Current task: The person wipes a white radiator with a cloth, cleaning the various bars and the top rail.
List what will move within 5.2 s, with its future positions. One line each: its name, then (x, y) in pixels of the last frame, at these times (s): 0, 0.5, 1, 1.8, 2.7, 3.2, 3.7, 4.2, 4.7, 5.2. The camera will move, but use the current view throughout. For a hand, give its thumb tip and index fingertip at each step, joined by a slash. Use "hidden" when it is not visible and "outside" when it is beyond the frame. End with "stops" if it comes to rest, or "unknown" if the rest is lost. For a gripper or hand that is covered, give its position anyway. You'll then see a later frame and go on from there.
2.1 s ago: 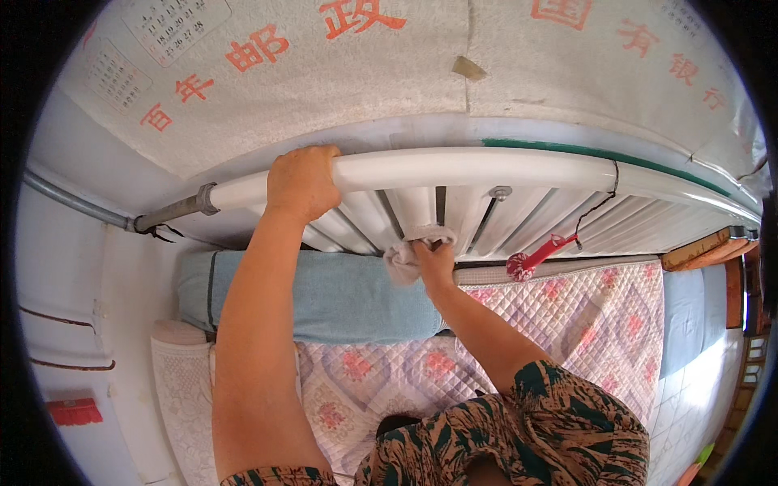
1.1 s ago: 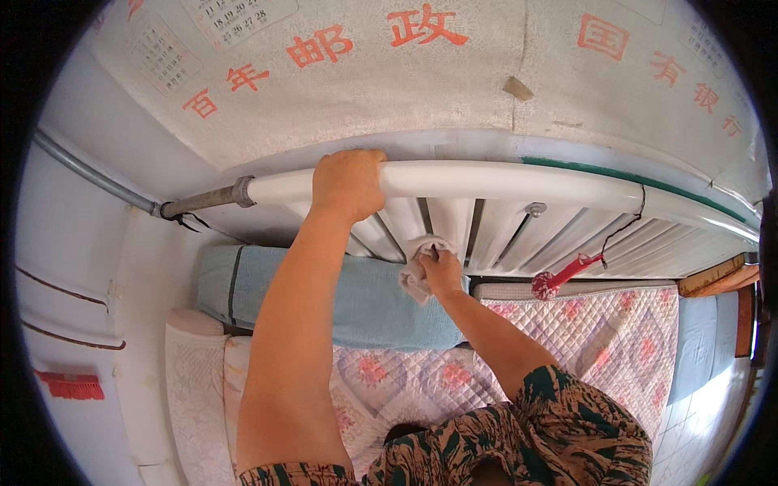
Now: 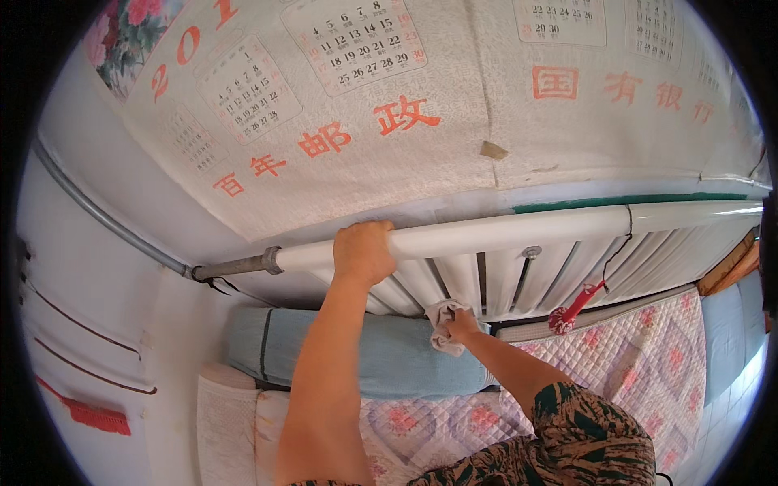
light grey cleaning cloth: (445, 326) (440, 291) (464, 332) (358, 295) (390, 280) (401, 309) (419, 296) (448, 316) (405, 277) (433, 315)
left hand: (383, 262)/(387, 237) (384, 257)/(389, 234) (450, 331)/(442, 298) (349, 294)/(330, 290) (388, 274)/(372, 274) (393, 302)/(380, 302) (445, 296)/(413, 296) (443, 307)/(441, 306) (429, 278)/(397, 272) (443, 308)/(436, 306)
right hand: (442, 320)/(450, 316) (442, 298)/(441, 280) (469, 357)/(466, 329) (478, 250)/(466, 216) (478, 254)/(467, 221) (480, 253)/(468, 220) (488, 251)/(473, 216) (481, 252)/(470, 221) stops

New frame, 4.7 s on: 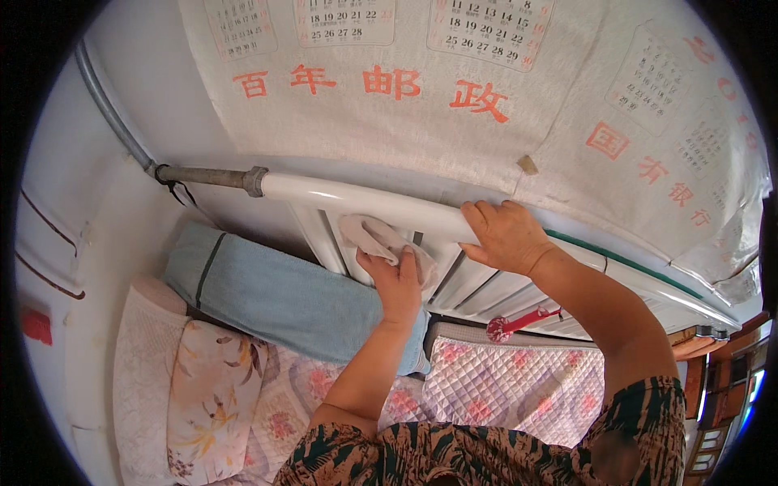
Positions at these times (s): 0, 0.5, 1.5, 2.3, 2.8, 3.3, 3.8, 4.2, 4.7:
light grey cleaning cloth: (382, 243) (382, 289) (409, 293) (426, 265) (409, 298) (437, 294) (434, 285) (384, 350) (444, 359)
left hand: (406, 253)/(375, 235) (395, 285)/(388, 280) (407, 284)/(407, 279) (445, 279)/(424, 255) (422, 298)/(412, 289) (420, 276)/(428, 275) (414, 280)/(434, 267) (391, 356)/(391, 337) (437, 373)/(442, 354)
right hand: (466, 244)/(470, 213) (465, 247)/(468, 213) (473, 251)/(476, 214) (467, 248)/(471, 216) (459, 247)/(463, 214) (464, 248)/(469, 215) (462, 246)/(469, 215) (449, 244)/(464, 201) (444, 376)/(458, 338)

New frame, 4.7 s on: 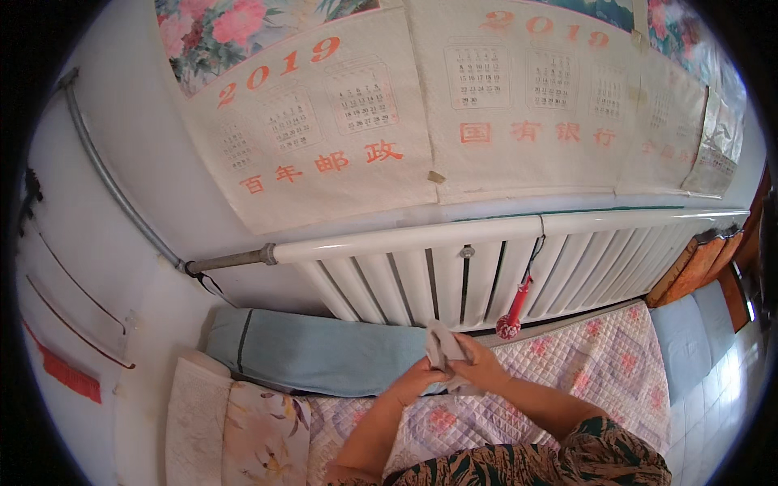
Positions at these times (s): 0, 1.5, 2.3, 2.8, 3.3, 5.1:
light grey cleaning cloth: (445, 352) (504, 223) (413, 238) (563, 218) (562, 222) (531, 227)
left hand: (443, 365)/(445, 352) (410, 260)/(387, 238) (404, 261)/(388, 235) (411, 260)/(386, 237) (409, 261)/(385, 238) (402, 263)/(379, 241)
right hand: (447, 365)/(449, 330) (521, 241)/(504, 216) (447, 258)/(423, 238) (567, 236)/(567, 208) (576, 243)/(572, 214) (553, 251)/(546, 217)

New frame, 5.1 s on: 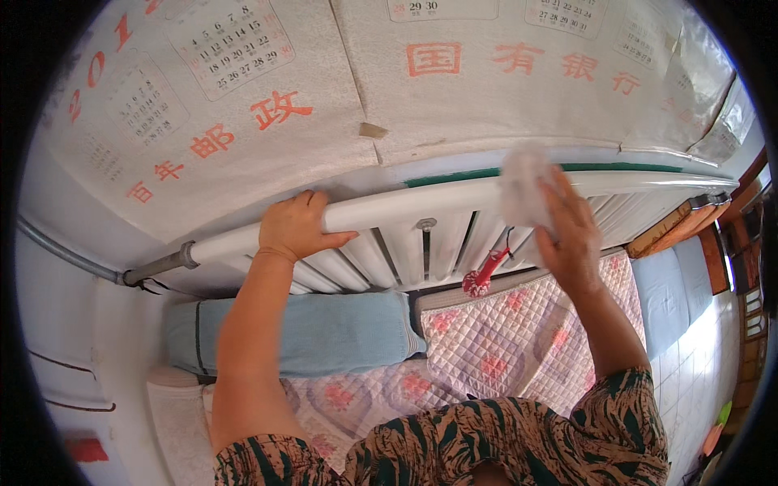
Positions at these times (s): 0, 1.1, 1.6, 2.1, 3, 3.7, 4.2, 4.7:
light grey cleaning cloth: (528, 190) (451, 193) (484, 255) (473, 244) (451, 282) (465, 250) (448, 296) (440, 278)
right hand: (553, 223)/(550, 180) (479, 230)/(464, 190) (493, 241)/(491, 238) (481, 228)/(476, 227) (454, 273)/(455, 277) (468, 247)/(484, 228) (456, 277)/(452, 275) (453, 260)/(443, 255)

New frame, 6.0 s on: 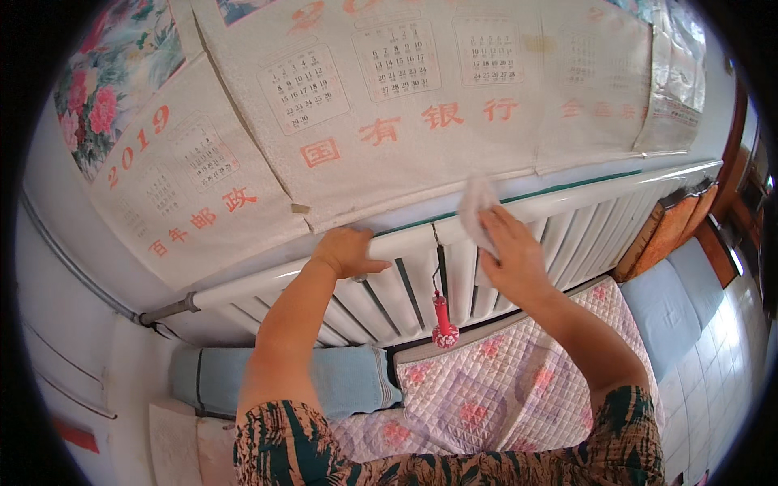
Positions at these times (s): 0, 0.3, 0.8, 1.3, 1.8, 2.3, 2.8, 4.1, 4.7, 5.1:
light grey cleaning cloth: (479, 219) (452, 217) (586, 188) (558, 198) (572, 193) (606, 193) (488, 217) (512, 217) (563, 242) (525, 264)
right hand: (488, 252)/(482, 214) (480, 242)/(461, 214) (590, 215)/(585, 185) (569, 223)/(559, 194) (584, 217)/(577, 188) (605, 204)/(604, 178) (495, 254)/(483, 219) (524, 247)/(513, 213) (568, 231)/(576, 226) (522, 255)/(533, 248)

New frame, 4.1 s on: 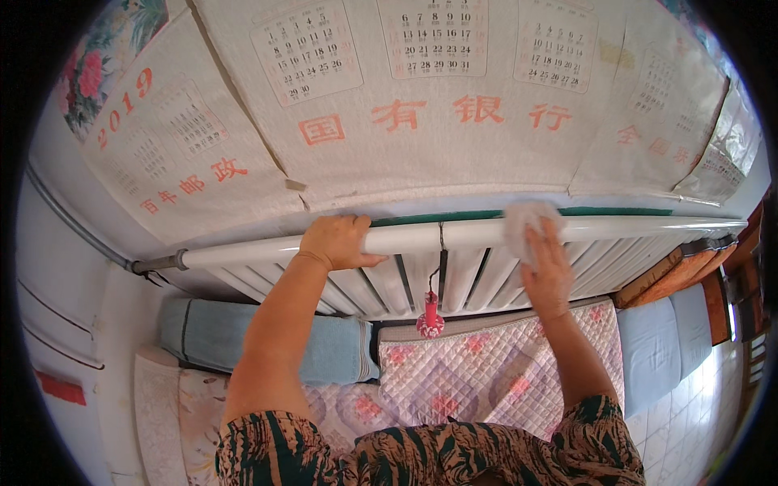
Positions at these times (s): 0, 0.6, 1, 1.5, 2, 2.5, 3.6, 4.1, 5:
light grey cleaning cloth: (530, 231) (575, 262) (531, 276) (507, 292) (503, 294) (508, 303) (467, 336) (461, 323) (547, 268)
right hand: (534, 265)/(533, 228) (583, 253)/(593, 248) (530, 266)/(543, 260) (509, 282)/(519, 280) (510, 288)/(503, 283) (519, 296)/(518, 289) (470, 324)/(468, 325) (471, 309)/(463, 306) (543, 270)/(567, 260)

